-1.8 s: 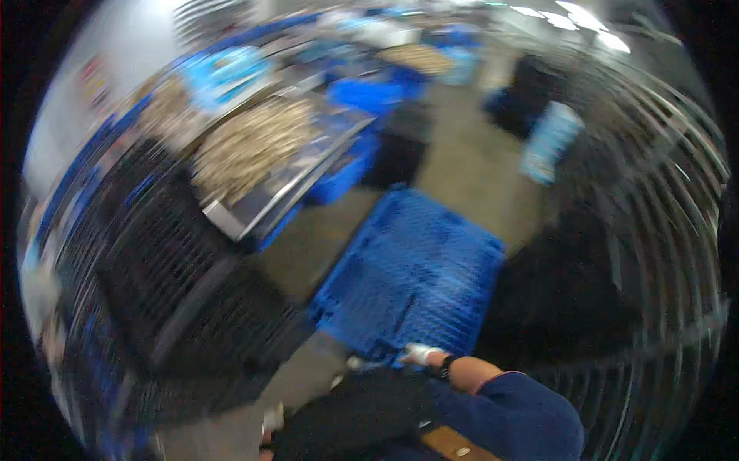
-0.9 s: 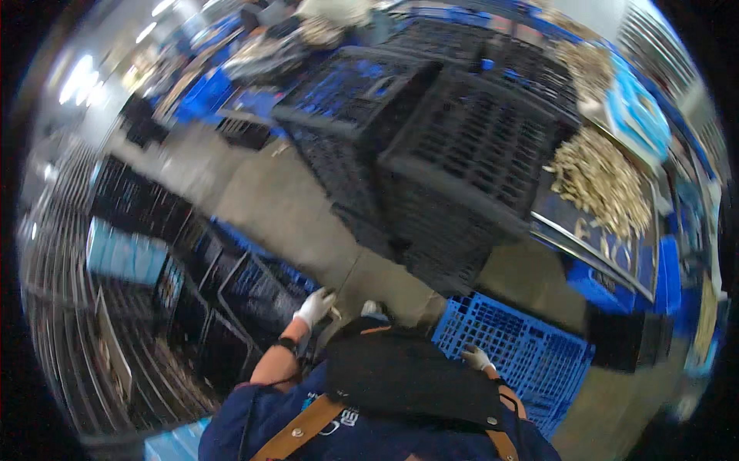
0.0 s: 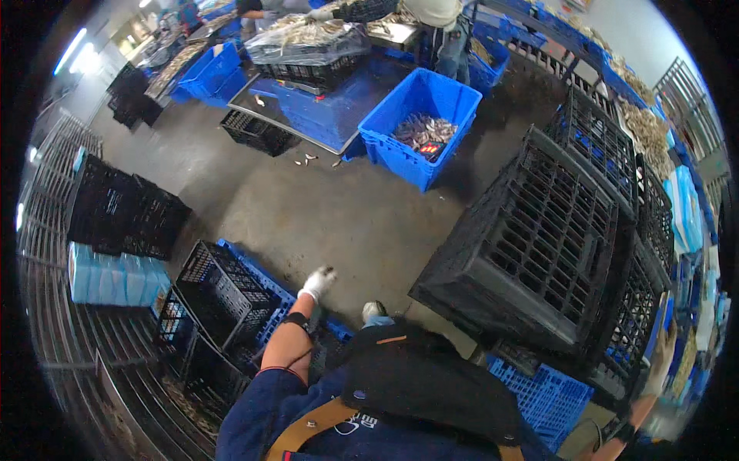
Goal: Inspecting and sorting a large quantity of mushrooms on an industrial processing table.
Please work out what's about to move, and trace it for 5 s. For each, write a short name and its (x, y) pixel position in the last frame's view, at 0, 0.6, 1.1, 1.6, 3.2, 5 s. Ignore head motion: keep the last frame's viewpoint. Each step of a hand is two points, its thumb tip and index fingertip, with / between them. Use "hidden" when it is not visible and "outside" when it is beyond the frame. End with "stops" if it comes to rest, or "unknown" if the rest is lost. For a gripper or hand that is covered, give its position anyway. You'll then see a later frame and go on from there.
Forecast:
left hand: (331, 274)/(329, 268) (291, 246)/(297, 254) (352, 128)/(354, 136) (428, 144)/(432, 146) (574, 15)/(577, 17) (640, 137)/(644, 140)
right hand: (663, 328)/(670, 314) (588, 234)/(598, 215) (563, 234)/(586, 221) (568, 254)/(589, 247) (605, 111)/(611, 114) (644, 150)/(640, 146)

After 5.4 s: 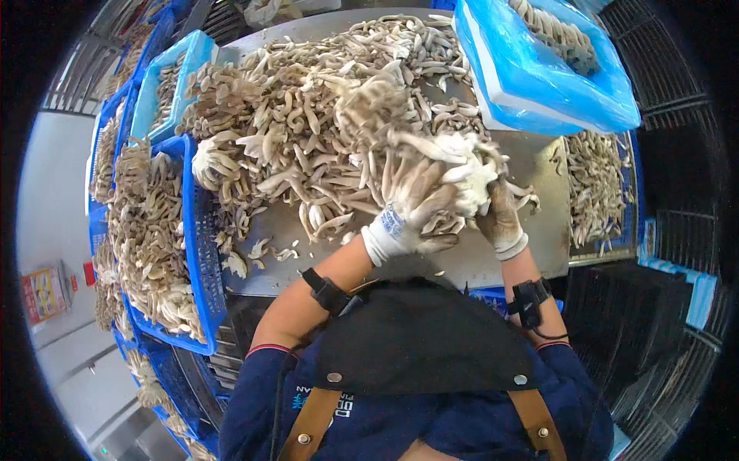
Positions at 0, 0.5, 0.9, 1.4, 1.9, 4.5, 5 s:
mushroom cluster with white base: (455, 171) (442, 174) (447, 157) (457, 156) (444, 147) (410, 186) (399, 206)
left hand: (449, 234)/(449, 179) (429, 197)/(408, 171) (430, 179)/(441, 162) (443, 141)/(460, 146) (439, 178)/(430, 130) (410, 204)/(409, 190) (405, 216)/(409, 210)
right hand: (487, 178)/(472, 155) (447, 207)/(464, 191) (460, 194)/(468, 170) (444, 191)/(467, 152) (443, 206)/(468, 147) (416, 203)/(412, 183) (424, 222)/(424, 197)

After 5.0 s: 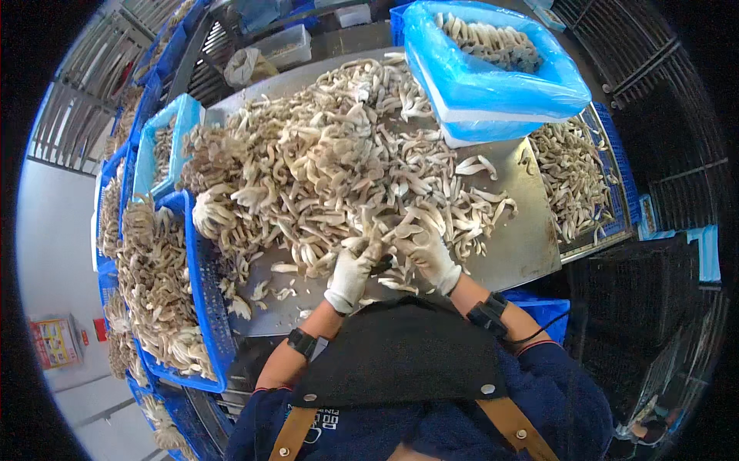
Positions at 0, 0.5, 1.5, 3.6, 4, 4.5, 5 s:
handful of loose mushrooms: hidden hidden hidden (399, 256) (388, 257) (390, 260) (408, 208)
left hand: (381, 244)/(385, 239) (361, 264)/(360, 255) (378, 264)/(382, 254) (383, 250)/(371, 222) (303, 263)/(277, 254) (363, 269)/(359, 258) (396, 219)/(399, 208)
right hand: (401, 247)/(395, 224) (402, 268)/(393, 236) (398, 238)/(393, 234) (402, 229)/(406, 200) (407, 197)/(407, 180) (432, 262)/(429, 245) (437, 218)/(428, 197)

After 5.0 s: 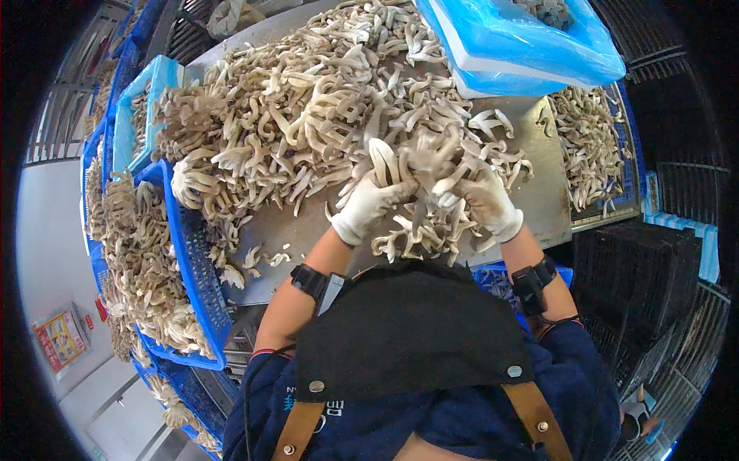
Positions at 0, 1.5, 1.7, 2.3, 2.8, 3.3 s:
blue plastic crate with mushroom scraps: (497, 286) (497, 286) (497, 286) (522, 300) (510, 302) (492, 308)
left hand: (404, 178)/(408, 165) (413, 209)/(431, 185) (370, 203)/(374, 187) (342, 193)/(334, 187) (352, 205)/(345, 193) (355, 201)/(350, 193)
right hand: (453, 181)/(443, 155) (449, 181)/(454, 177) (515, 199)/(515, 187) (504, 256)/(500, 261) (434, 315)/(443, 313) (415, 310)/(416, 317)

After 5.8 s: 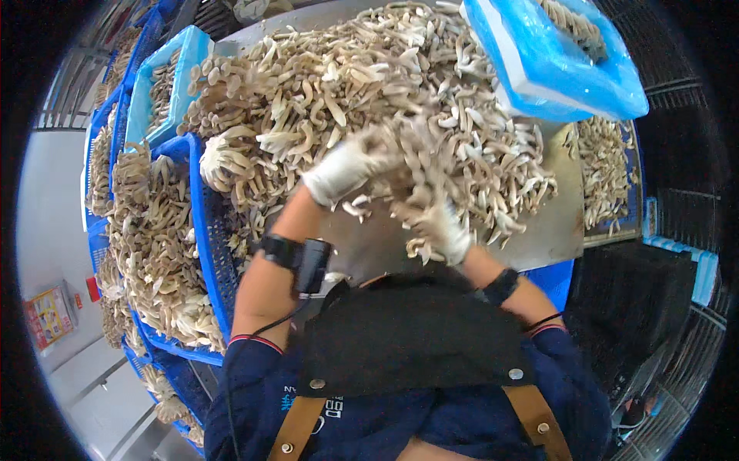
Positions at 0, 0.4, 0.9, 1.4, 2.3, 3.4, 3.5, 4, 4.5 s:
mushroom cluster with round brown caps: (411, 159) (386, 233) (390, 223) (436, 186) (422, 206) (414, 159) (409, 161) (396, 170) (410, 176)
left hand: (405, 159)/(400, 139) (364, 268)/(358, 231) (387, 248)/(389, 204) (432, 235)/(433, 229) (371, 177)/(363, 162) (423, 167)/(441, 158) (423, 170)/(442, 159) (418, 179)/(432, 169) (421, 186)/(431, 172)
right hand: (405, 209)/(419, 163) (415, 261)/(406, 234) (413, 236)/(413, 195) (443, 213)/(435, 190) (506, 169)/(505, 148) (464, 201)/(478, 149) (452, 192)/(476, 150) (454, 187)/(447, 172) (462, 202)/(458, 178)

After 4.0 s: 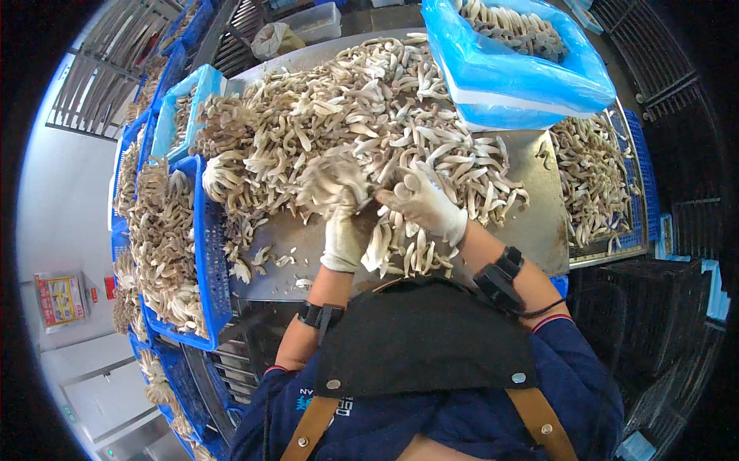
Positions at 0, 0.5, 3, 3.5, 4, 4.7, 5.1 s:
small bunch of long mushroom stems: hidden hidden (376, 216) (378, 176) (334, 184) (348, 187) (321, 174)
left hand: (356, 190)/(374, 182) (358, 195)/(374, 185) (385, 227)/(370, 200) (391, 185)/(382, 167) (366, 188)/(370, 184) (362, 201)/(353, 184) (334, 183)/(327, 175)
right hand: (389, 196)/(383, 182) (388, 206)/(383, 184) (404, 211)/(402, 199) (415, 186)/(410, 179) (411, 171)/(409, 157) (385, 188)/(385, 160) (355, 169)/(362, 164)

